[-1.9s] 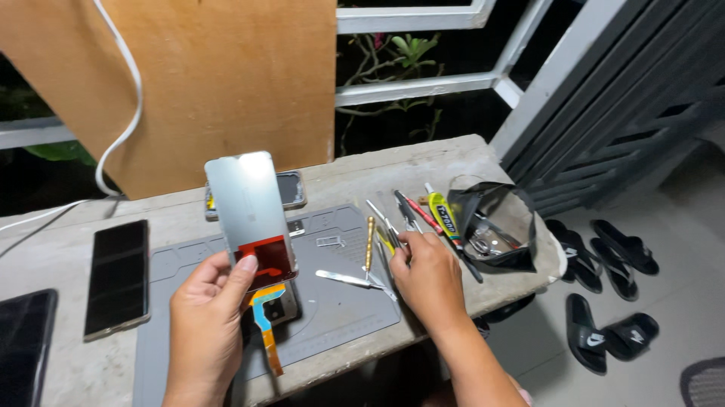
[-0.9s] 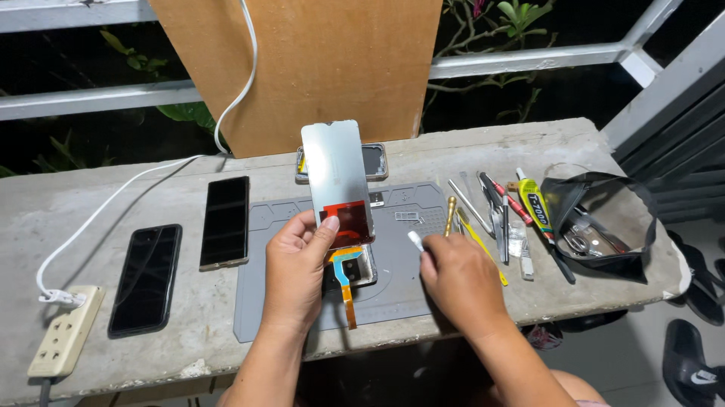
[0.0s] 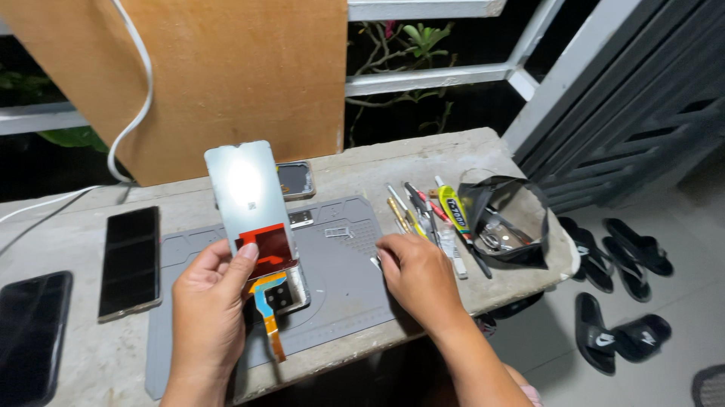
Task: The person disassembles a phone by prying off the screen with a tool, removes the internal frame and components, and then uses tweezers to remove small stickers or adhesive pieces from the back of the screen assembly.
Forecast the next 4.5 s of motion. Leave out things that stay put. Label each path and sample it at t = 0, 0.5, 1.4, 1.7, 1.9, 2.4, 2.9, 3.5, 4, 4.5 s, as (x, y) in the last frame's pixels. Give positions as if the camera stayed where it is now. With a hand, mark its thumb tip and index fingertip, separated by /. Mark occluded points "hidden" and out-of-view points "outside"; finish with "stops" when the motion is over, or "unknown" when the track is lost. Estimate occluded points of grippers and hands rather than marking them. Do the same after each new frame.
phone screen panel with orange flex cable: (252, 209) (238, 210) (259, 223) (323, 232) (340, 235) (360, 227) (354, 233) (358, 229) (322, 236) (256, 263)
phone mid-frame with dotted black sheet: (280, 294) (280, 294) (280, 294) (280, 294) (280, 294) (280, 294) (280, 294) (262, 295) (263, 301) (141, 281)
silver tweezers: (380, 256) (399, 252) stops
left hand: (253, 247)/(258, 240) (248, 245)/(252, 241) (274, 252)/(280, 247) (320, 276)/(330, 255) (332, 286)/(345, 261) (264, 254)/(265, 240) (249, 320)/(243, 260) (253, 342)/(250, 271) (245, 309)/(249, 274) (122, 280)/(118, 275)
right hand: (383, 255)/(380, 249) (351, 299)/(357, 300) (338, 323)/(330, 324) (364, 267)/(355, 255) (364, 272)/(354, 259) (384, 253)/(376, 239) (384, 246)/(382, 231) (391, 245)/(390, 228) (362, 247)/(356, 229) (299, 265)/(293, 249)

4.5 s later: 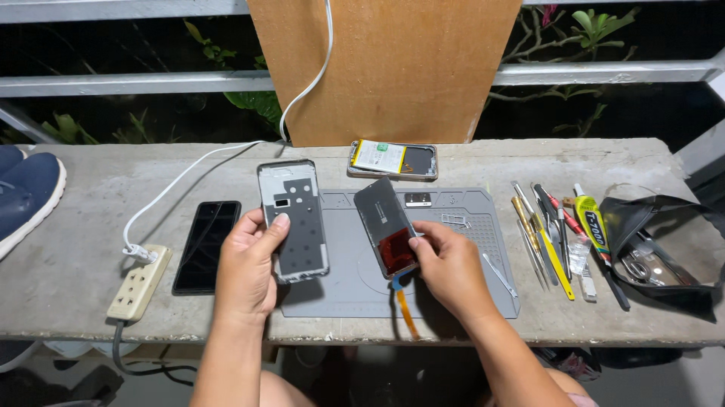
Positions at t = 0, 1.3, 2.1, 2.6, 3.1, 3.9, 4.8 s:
phone mid-frame with dotted black sheet: (293, 220) (478, 261) (476, 255) (481, 261) (489, 269) (466, 288) (479, 290)
flat metal pry blade: hidden hidden hidden hidden hidden (559, 238) (553, 252)
left hand: (286, 215)/(282, 211) (446, 258)/(452, 230) (441, 255)/(449, 236) (447, 260)/(455, 243) (460, 256)/(464, 247) (462, 260)/(459, 249) (472, 272)/(474, 253)
right hand: (415, 240)/(412, 224) (579, 245)/(568, 233) (582, 260)/(554, 250) (543, 245)/(538, 238) (540, 236)/(545, 241) (541, 248)/(530, 233) (524, 260)/(510, 244)

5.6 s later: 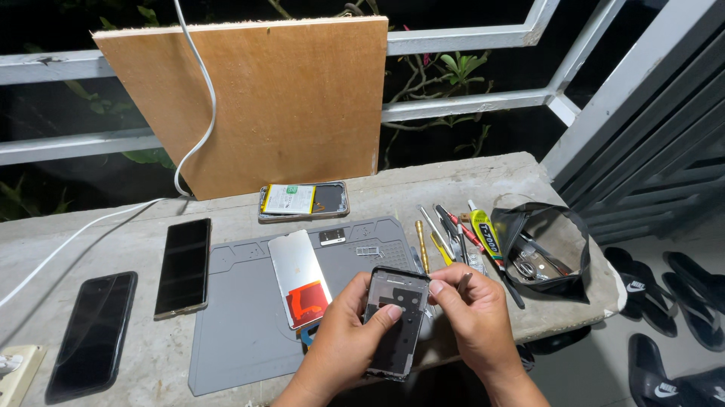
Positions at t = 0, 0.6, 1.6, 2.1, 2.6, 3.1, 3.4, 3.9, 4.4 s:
phone screen panel with orange flex cable: (300, 278) (300, 278) (300, 278) (306, 273) (305, 266) (301, 265) (301, 266) (299, 270) (277, 243)
phone mid-frame with dotted black sheet: (393, 323) (395, 326) (397, 328) (403, 332) (398, 334) (398, 331) (396, 330) (399, 329) (407, 341)
flat metal pry blade: (463, 283) (466, 293) (448, 276) (441, 269) (438, 269) (434, 269) (433, 269) (436, 265) (435, 263)
left hand: (397, 309)/(398, 284) (402, 311)/(402, 288) (344, 293)/(347, 274) (315, 272)/(271, 253) (322, 278)/(270, 247) (318, 284)/(262, 243) (316, 282)/(278, 261) (299, 264)/(271, 248) (281, 257)/(268, 246)
right hand: (434, 284)/(428, 286) (433, 284)/(434, 292) (421, 272)/(417, 280) (418, 269)/(415, 282) (412, 273)/(410, 287) (410, 271)/(407, 279) (409, 270)/(409, 284) (412, 268)/(408, 277) (409, 270)/(403, 272)

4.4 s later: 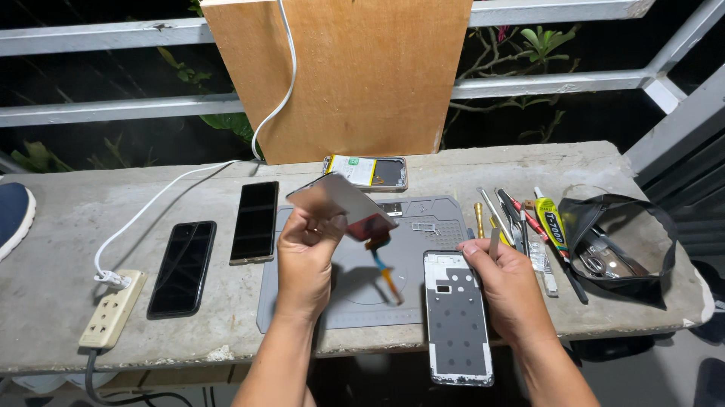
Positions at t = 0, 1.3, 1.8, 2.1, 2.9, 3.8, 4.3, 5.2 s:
phone screen panel with orange flex cable: (342, 207) (418, 268) (422, 269) (420, 269) (419, 269) (444, 280) (448, 284) (319, 238)
phone mid-frame with dotted black sheet: (457, 317) (452, 310) (458, 302) (463, 302) (476, 302) (483, 308) (486, 311) (448, 299)
flat metal pry blade: (494, 244) (504, 237) (512, 233) (514, 234) (528, 235) (526, 238) (525, 237) (496, 235)
left hand: (345, 220)/(335, 208) (419, 278)/(398, 284) (413, 280)/(396, 284) (411, 268)/(392, 281) (413, 276)/(388, 278) (438, 292)/(414, 298) (441, 297)/(419, 301) (308, 219)/(303, 212)
right hand: (466, 248)/(459, 250) (477, 242)/(467, 238) (485, 238)/(474, 232) (487, 235)/(475, 230) (505, 231)/(478, 231) (502, 236)/(477, 231) (501, 236)/(475, 231) (471, 236)/(461, 238)

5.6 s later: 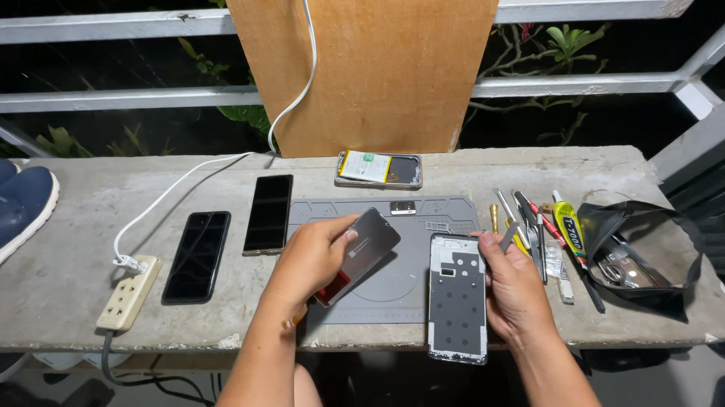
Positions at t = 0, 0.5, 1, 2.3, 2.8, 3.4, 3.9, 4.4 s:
phone screen panel with orange flex cable: (358, 256) (363, 217) (371, 149) (361, 165) (360, 167) stops
phone mid-frame with dotted black sheet: (458, 298) (472, 302) (480, 309) (482, 298) (471, 270) (450, 277) (470, 303) (456, 298)
flat metal pry blade: (509, 236) (511, 241) (501, 243) (493, 244) (490, 243) (477, 243) (496, 240) (502, 246)
left hand: (349, 236)/(365, 222) (349, 221)/(362, 205) (363, 152)/(381, 156) (363, 182)/(372, 179) (364, 182)/(368, 182) (373, 183)/(380, 160) (435, 254)/(423, 230) (434, 269)/(440, 261)
right hand: (484, 237)/(475, 239) (486, 241)/(477, 241) (475, 243)/(466, 243) (469, 246)/(457, 246) (468, 238)/(453, 243) (456, 241)/(445, 243) (470, 238)/(457, 237) (484, 248)/(466, 248)

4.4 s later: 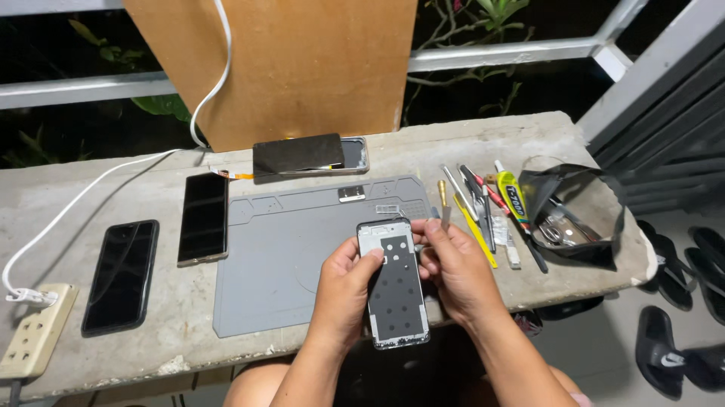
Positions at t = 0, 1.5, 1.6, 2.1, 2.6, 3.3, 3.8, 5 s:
phone mid-frame with dotted black sheet: (392, 284) (325, 284) (325, 284) (325, 284) (325, 284) (319, 294) (307, 291) (298, 303)
flat metal pry blade: (445, 219) (428, 239) (427, 240) (408, 245) (413, 255) (390, 257) (376, 262) (369, 267)
left hand: (380, 252)/(386, 243) (388, 258)/(390, 253) (386, 258)/(388, 257) (367, 261)/(365, 263) (282, 256)/(277, 276) (360, 274)/(336, 237) (361, 275)/(340, 243) (360, 276)/(338, 247)
right hand: (428, 224)/(412, 226) (401, 250)/(401, 250) (399, 252)/(400, 253) (382, 256)/(384, 261) (432, 223)/(395, 230) (371, 259)/(373, 248) (364, 262)/(365, 260) (362, 267)/(362, 271)

